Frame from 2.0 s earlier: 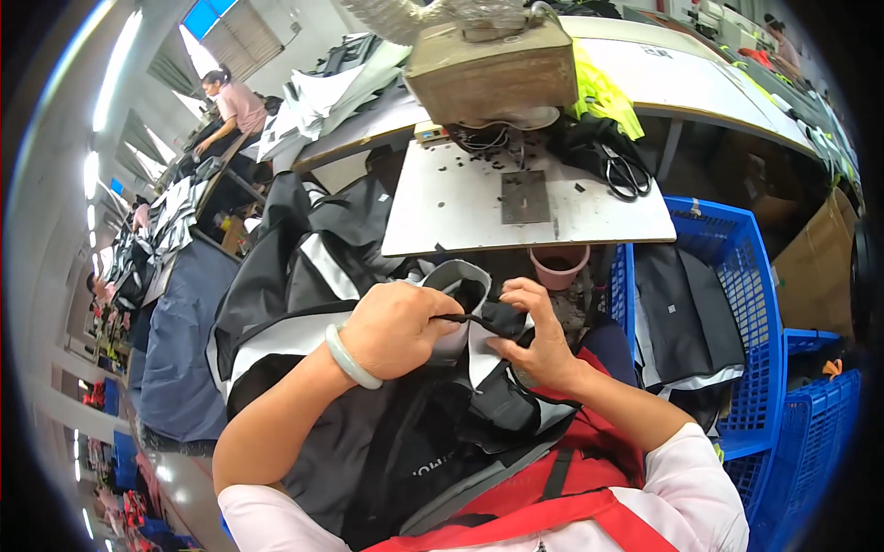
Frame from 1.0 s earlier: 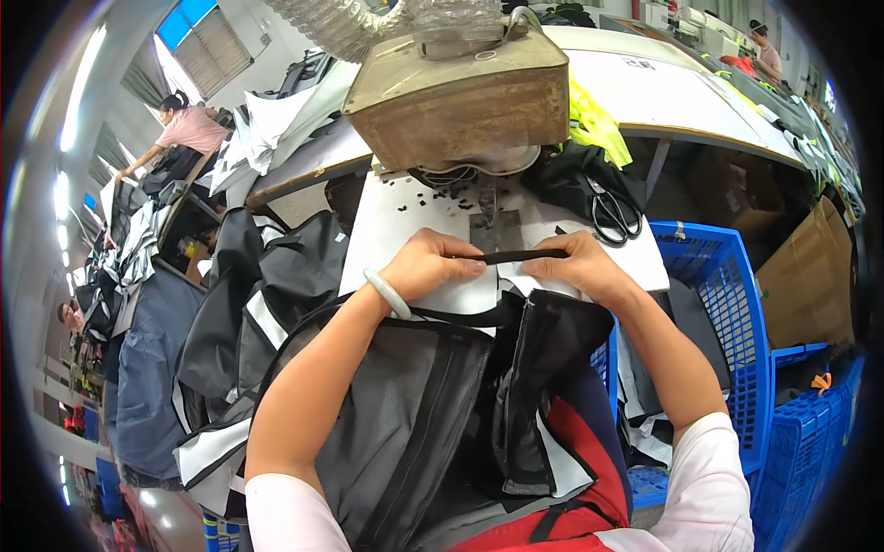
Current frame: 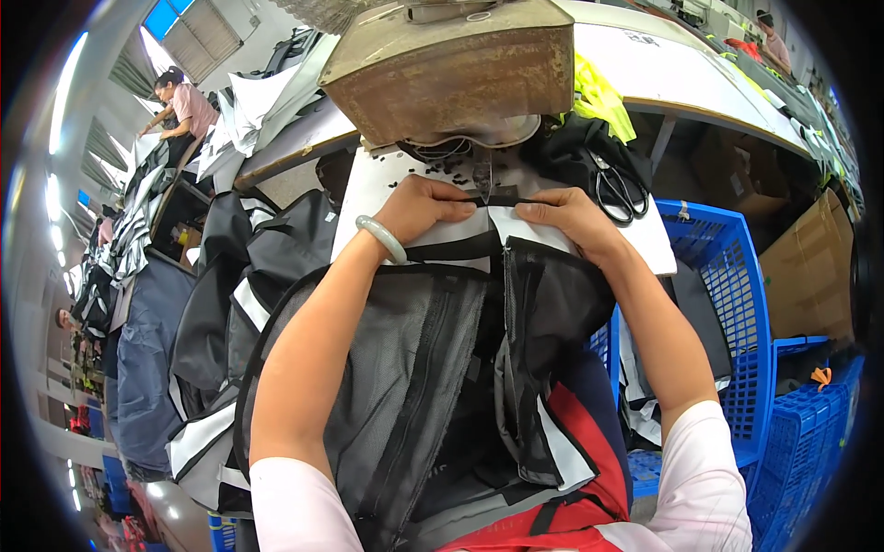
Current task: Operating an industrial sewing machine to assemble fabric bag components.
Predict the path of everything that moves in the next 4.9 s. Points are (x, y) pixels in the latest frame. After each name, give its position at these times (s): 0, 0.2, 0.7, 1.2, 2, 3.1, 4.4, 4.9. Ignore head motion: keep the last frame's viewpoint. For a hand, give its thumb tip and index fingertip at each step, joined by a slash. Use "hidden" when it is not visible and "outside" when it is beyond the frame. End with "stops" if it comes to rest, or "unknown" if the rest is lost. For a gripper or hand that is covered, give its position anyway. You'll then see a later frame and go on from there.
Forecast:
black and grey fabric bag shell: (456, 379) (441, 388) (392, 437) (426, 546) (567, 507) (599, 341) (697, 441) (678, 449)
black and grey fabric bag shell: hidden hidden hidden (242, 489) outside (354, 399) (368, 457) (369, 473)
left hand: (467, 213)/(466, 202) (453, 219)/(450, 209) (603, 471)/(608, 465) outside/(357, 542) outside (474, 220)/(470, 220) (454, 360)/(453, 348) (475, 378)/(472, 361)
right hand: (520, 209)/(515, 213) (535, 219)/(531, 228) (500, 420)/(461, 346) (648, 367)/(636, 343) outside (520, 220)/(530, 211) unknown

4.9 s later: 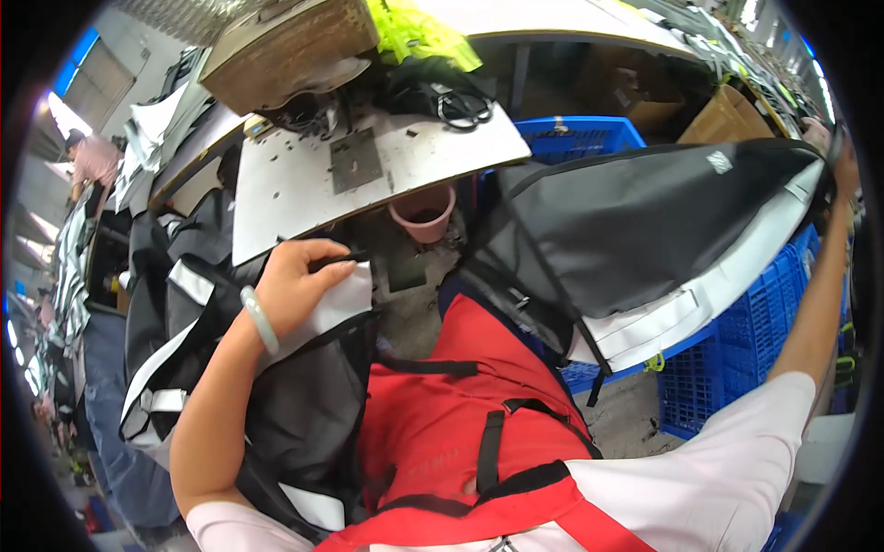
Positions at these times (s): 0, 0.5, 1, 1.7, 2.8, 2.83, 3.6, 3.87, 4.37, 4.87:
black and grey fabric bag shell: (564, 263) (578, 295) stops
black and grey fabric bag shell: (290, 407) (288, 431) (274, 468) (316, 382) (367, 360) (373, 362) (354, 301) (371, 308) (315, 347) (308, 369)
black and grey fabric bag shell: hidden hidden hidden (254, 541) (205, 506) (206, 512) outside stops
left hand: (347, 269)/(345, 262) (359, 281)/(331, 249) (378, 304)/(357, 251) (237, 445)/(209, 412) (163, 364)/(148, 323) (171, 365)/(155, 323) (396, 361)/(420, 339) (332, 339)/(349, 313) (170, 400)/(171, 378) (183, 410)/(183, 388)

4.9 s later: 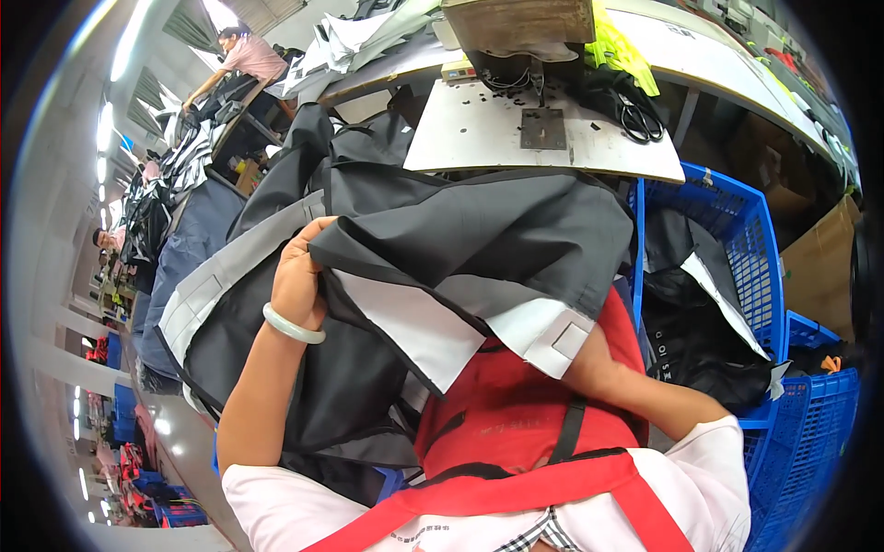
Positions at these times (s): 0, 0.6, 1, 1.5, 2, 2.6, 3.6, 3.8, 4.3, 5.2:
black and grey fabric bag shell: (463, 262) (440, 245) (427, 230) (458, 263) (508, 209) (515, 190) (518, 180) (521, 183) (517, 180) (601, 263)
left hand: (339, 236)/(353, 218) (308, 259)/(325, 247) (300, 279)/(319, 267) (485, 333)/(509, 311) (534, 257)/(528, 253) (536, 173)/(531, 165) (536, 117)/(529, 120) (535, 114)/(527, 118) (528, 107)/(522, 109) (466, 190)/(464, 174)
right hand: (543, 356)/(539, 338) (497, 297)/(497, 268) (465, 246)/(456, 233) (476, 363)/(490, 352) (552, 197)/(562, 202) (565, 160)/(567, 164) (558, 116)/(555, 118) (557, 113)/(554, 117) (563, 105)/(560, 109) (715, 295)/(712, 287)

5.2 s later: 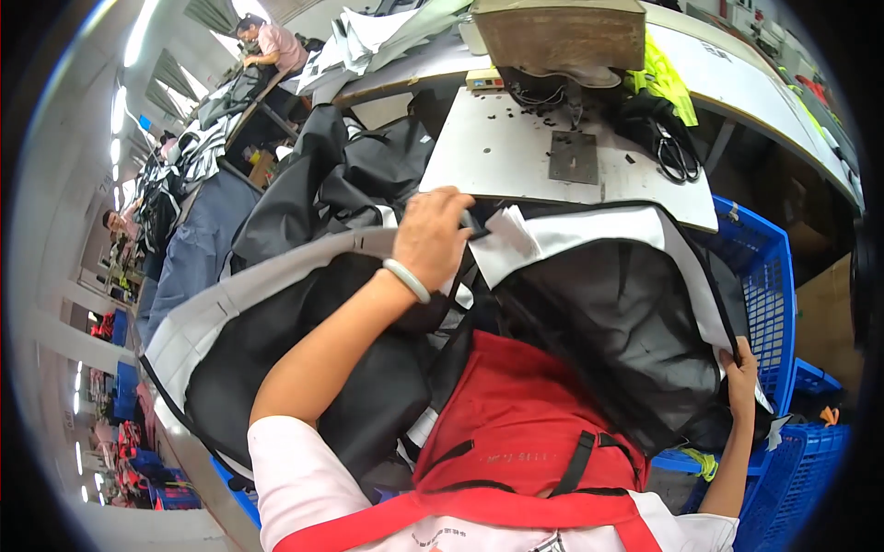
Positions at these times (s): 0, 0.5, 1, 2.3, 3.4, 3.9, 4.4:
black and grey fabric bag shell: (615, 317) (645, 341) (655, 329) (643, 240) (655, 285) (751, 286) (802, 287)
black and grey fabric bag shell: (283, 359) (298, 389) (288, 389) (457, 236) (434, 327) (418, 346) (416, 352)
left hand: (479, 231)/(478, 212) (471, 331)/(474, 325) (469, 395)/(471, 378) (561, 151)/(552, 150) (552, 302)/(549, 305) (561, 339)/(561, 332) (569, 324)/(565, 322)
right hand: (724, 350)/(722, 341) (744, 324)/(729, 299) (522, 380)/(531, 366) (600, 154)/(608, 158) (675, 323)/(660, 305) unknown

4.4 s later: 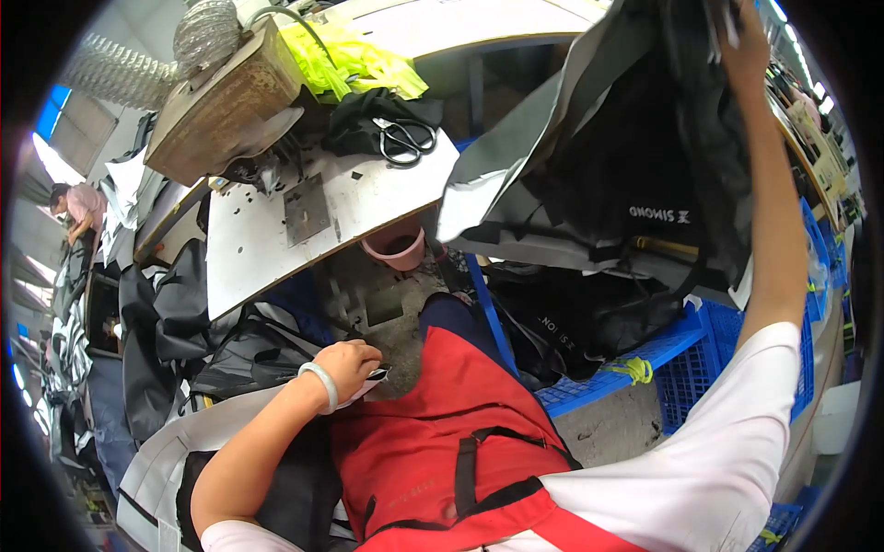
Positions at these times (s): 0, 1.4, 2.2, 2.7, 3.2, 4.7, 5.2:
black and grey fabric bag shell: (628, 159) (568, 278) stops
black and grey fabric bag shell: (256, 469) (270, 523) (296, 491) (368, 389) (394, 388) (383, 290) (384, 296)
left hand: (376, 365)/(376, 361) (196, 518)/(185, 480) (278, 456)/(268, 425) (438, 417)/(438, 387) (309, 304)/(313, 277) (304, 201)/(309, 198) (293, 199)/(301, 195)
right hand: (710, 32)/(714, 12) (267, 395)/(251, 372) (357, 469)/(352, 431) (410, 294)/(405, 295) (402, 312)/(409, 292) (334, 191)/(334, 180) (323, 186)/(324, 176)

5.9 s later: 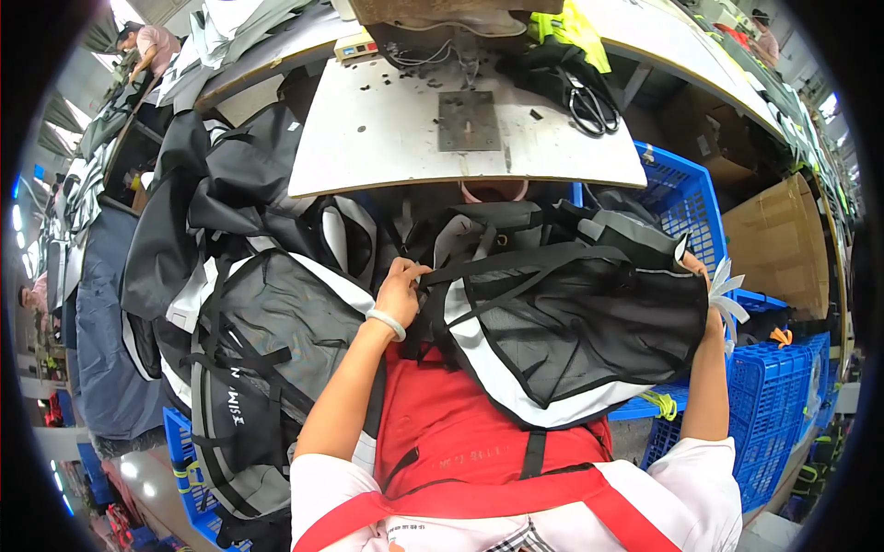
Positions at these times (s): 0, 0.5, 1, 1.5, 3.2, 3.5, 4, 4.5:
black and grey fabric bag shell: (559, 324) (577, 323) (591, 300) (561, 301) (542, 305) (555, 315) (507, 245) (484, 225)
left hand: (414, 288)/(426, 271) (412, 293)/(418, 279) (432, 281)/(440, 271) (433, 292)/(444, 281) (474, 269)/(497, 253) (491, 252)/(516, 237) (462, 148)/(466, 143) (441, 118)/(439, 117)
right hand: (660, 267)/(650, 256) (671, 269)/(661, 260) (727, 239)/(716, 231) (620, 216)/(622, 208) (531, 314)/(527, 275) (584, 282)/(560, 250) (540, 159)/(535, 159) (505, 126)/(497, 128)

